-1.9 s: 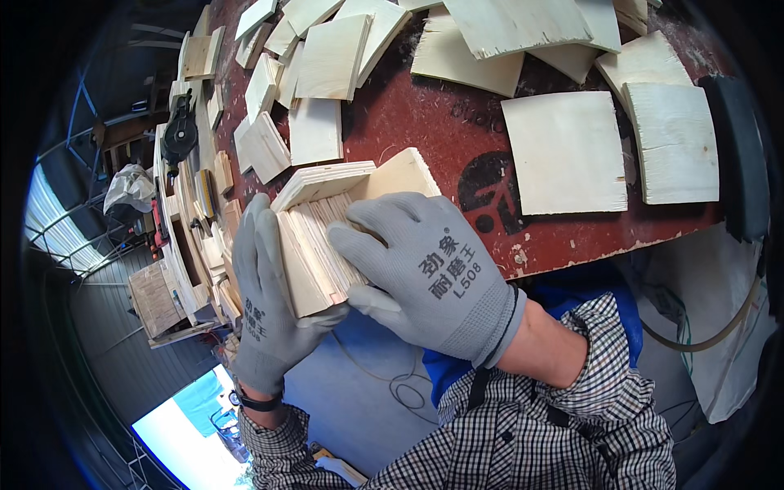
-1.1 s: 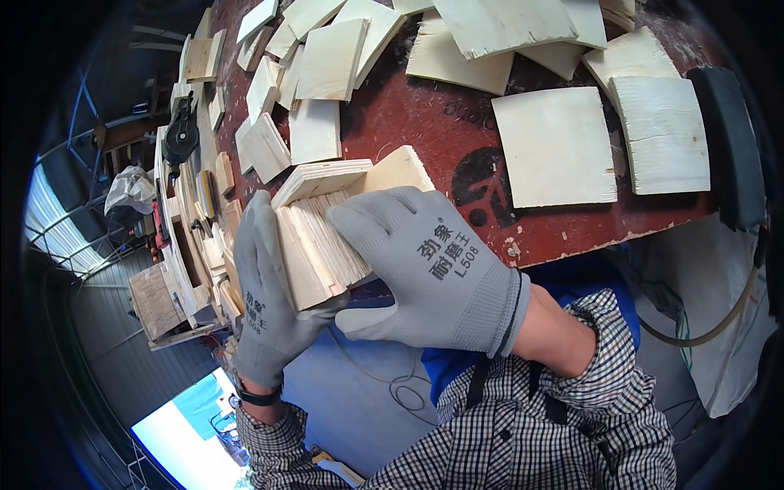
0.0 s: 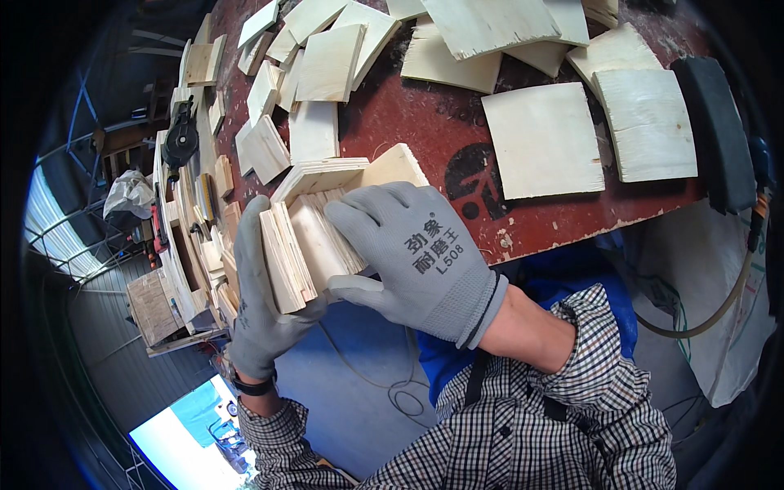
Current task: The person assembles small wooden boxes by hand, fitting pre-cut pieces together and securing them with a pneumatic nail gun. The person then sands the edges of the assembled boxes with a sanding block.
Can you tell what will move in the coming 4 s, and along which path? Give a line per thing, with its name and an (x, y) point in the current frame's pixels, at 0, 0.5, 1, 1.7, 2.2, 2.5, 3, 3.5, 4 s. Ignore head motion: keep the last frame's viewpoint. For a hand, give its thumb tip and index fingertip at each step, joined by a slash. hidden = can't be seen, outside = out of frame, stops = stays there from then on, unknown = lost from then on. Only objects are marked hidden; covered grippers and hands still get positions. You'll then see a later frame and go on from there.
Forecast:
stack of plywood squares: (306, 249) (309, 246) (324, 237) (333, 230) (310, 240) (320, 231) (319, 230) (316, 233) (327, 224)
pale plywood square: (318, 239) (323, 243) (391, 193) (394, 197) (401, 187) (409, 181) (403, 186) (394, 193) (395, 187)
left hand: (333, 298)/(258, 212) (333, 285)/(264, 211) (352, 276)/(280, 193) (353, 267)/(289, 199) (348, 272)/(243, 243) (353, 266)/(306, 228) (345, 265)/(295, 230) (340, 269)/(278, 226) (344, 253)/(264, 197)
right hand: (341, 283)/(340, 211) (358, 281)/(334, 243) (456, 223)/(456, 174) (454, 221)/(448, 182) (459, 204)/(453, 165) (464, 193)/(460, 156) (456, 201)/(454, 160) (449, 208)/(442, 171) (447, 209)/(440, 172)

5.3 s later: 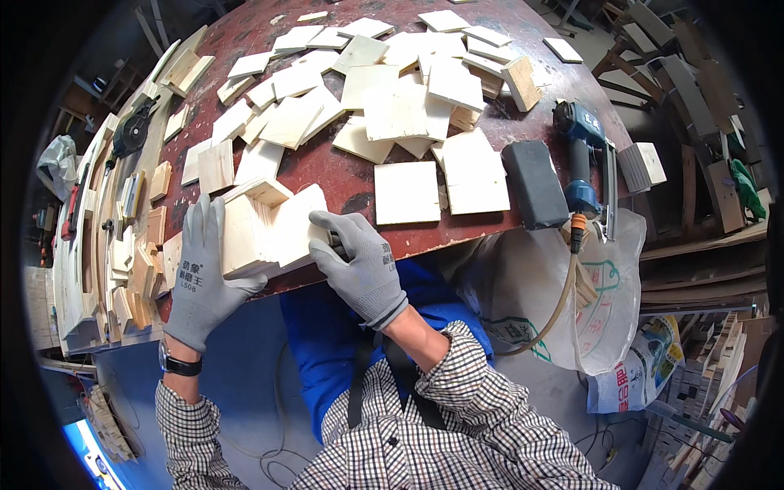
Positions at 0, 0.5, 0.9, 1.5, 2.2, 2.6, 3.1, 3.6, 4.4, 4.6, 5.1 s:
pale plywood square: (298, 227) (307, 222) (303, 225) (307, 224) (399, 68) (363, 84) (337, 112) (368, 130) stops
thick plywood square: (298, 80) (298, 80) (298, 80) (298, 80) (298, 80) (298, 80) (298, 80) (294, 83) (240, 95) (247, 124) (342, 207)
left hand: (263, 272)/(216, 199) (269, 269)/(228, 198) (266, 268)/(226, 199) (270, 265)/(230, 199) (276, 266)/(232, 202) (282, 276)/(240, 209) (281, 277)/(237, 206) (275, 280)/(230, 209) (276, 269)/(230, 200) (279, 268)/(230, 202) (254, 281)/(219, 203)
right hand: (318, 244)/(318, 214) (335, 238)/(337, 209) (329, 242)/(331, 215) (331, 240)/(332, 214) (436, 54)/(427, 45) (417, 71)/(416, 33) (393, 94)/(375, 66) (296, 92)/(329, 77) (289, 101)/(277, 80) (314, 130)/(295, 104) (353, 240)/(365, 213)

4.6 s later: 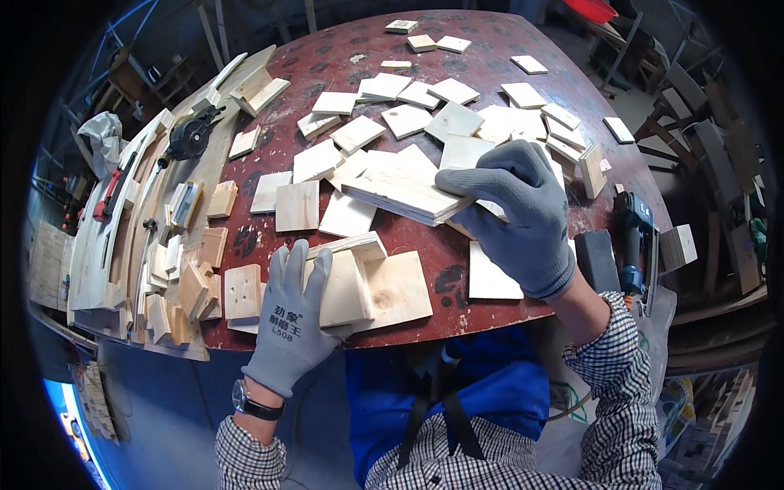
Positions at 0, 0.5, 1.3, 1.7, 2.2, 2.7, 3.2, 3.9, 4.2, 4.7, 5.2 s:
stack of plywood squares: (344, 289) (330, 293) (308, 293) (311, 295) stops
thick plywood square: (404, 195) (449, 279) (430, 295) stops
left hand: (359, 322)/(321, 249) (330, 330)/(310, 249) (303, 335)/(293, 247) (307, 334)/(292, 248) (317, 339)/(302, 250) (312, 341)/(306, 249) (307, 334)/(306, 251) (303, 336)/(304, 247) (307, 339)/(301, 247) (316, 345)/(297, 250) (318, 342)/(301, 249)
right hand: (449, 210)/(445, 183) (449, 309)/(463, 285) (442, 332)/(457, 292) stops

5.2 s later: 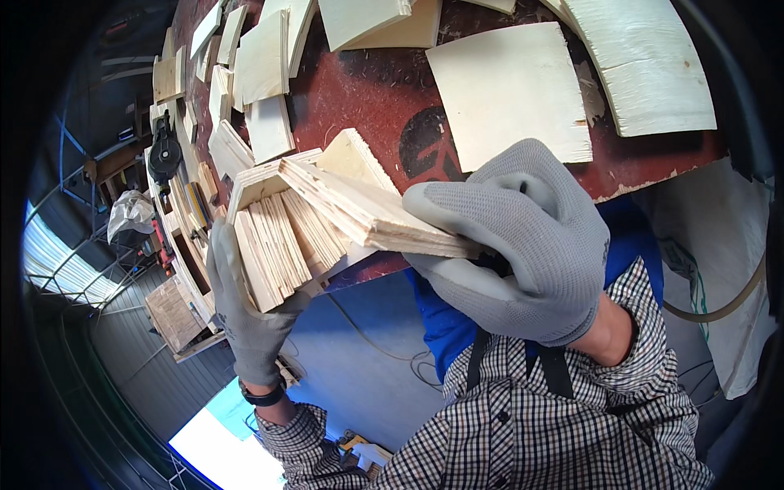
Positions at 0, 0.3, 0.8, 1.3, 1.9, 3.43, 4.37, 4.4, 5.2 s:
left hand: (321, 288)/(232, 225) (314, 282)/(230, 228) (318, 300)/(229, 227) (310, 300)/(230, 226) (296, 312)/(232, 230) (285, 325)/(232, 233) (309, 297)/(230, 232) (307, 298)/(230, 233) (279, 320)/(228, 242)

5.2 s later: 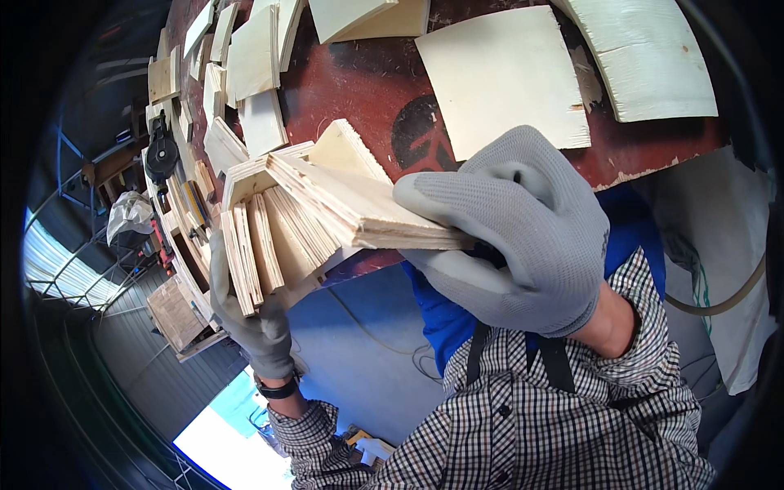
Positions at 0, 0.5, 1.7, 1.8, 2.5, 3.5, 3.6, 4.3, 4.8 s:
stack of plywood squares: (274, 245) (274, 239) (292, 226) (292, 233) (289, 233) (297, 232) (299, 232) (309, 231) (305, 233)
thick plywood square: (364, 206) (376, 189) (316, 53) stops
left hand: (273, 318)/(222, 240) (275, 299)/(226, 240) (328, 260)/(249, 229) (325, 262)/(249, 232) (323, 261)/(245, 233) (333, 261)/(252, 230) (337, 262)/(255, 229) (346, 265)/(260, 232) (339, 265)/(257, 232)

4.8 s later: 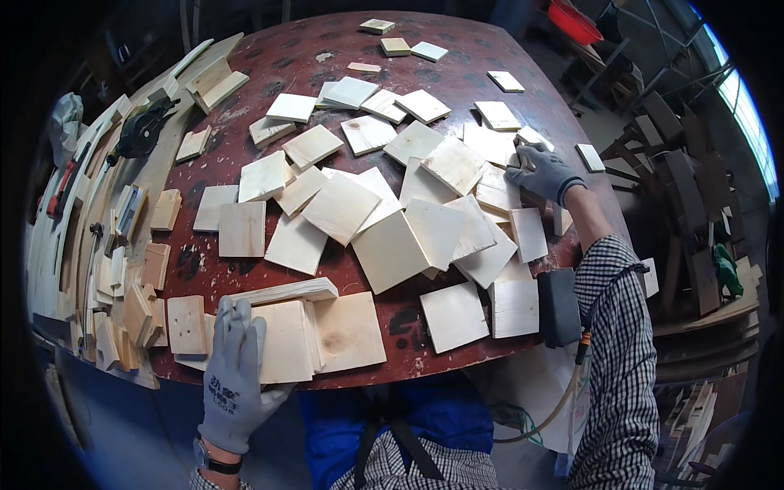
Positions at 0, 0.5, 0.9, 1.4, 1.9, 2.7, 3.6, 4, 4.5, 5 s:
dark-edged plywood square: (529, 234) (529, 234) (529, 234) (529, 234) (529, 234) (529, 234) (533, 231) (541, 199) stops
pale plywood square: hidden (539, 149) (561, 163) (550, 140) (494, 149) stops
pale plywood square: hidden hidden hidden hidden (528, 172) (529, 165) (519, 189) hidden hidden hidden
rough-edged plywood square: (516, 307) (516, 307) (516, 307) (516, 307) (516, 307) (516, 307) (516, 307) (516, 307) (509, 282) (519, 310)
left hand: (288, 377)/(256, 317) (275, 371)/(245, 314) (275, 371)/(243, 315) (273, 370)/(245, 314) (269, 371)/(242, 315) (275, 366)/(244, 311) (274, 367)/(238, 309) (261, 361)/(239, 306) (274, 362)/(241, 308) (281, 362)/(248, 306)
right hand: (506, 176)/(517, 146) (544, 172)/(534, 137) (566, 162)/(552, 130) (559, 129)/(554, 114) (515, 158)/(539, 165) (544, 167)/(534, 148) (515, 248)/(526, 243) (512, 259)/(512, 233) (485, 297)/(519, 264) (526, 320)/(530, 304)

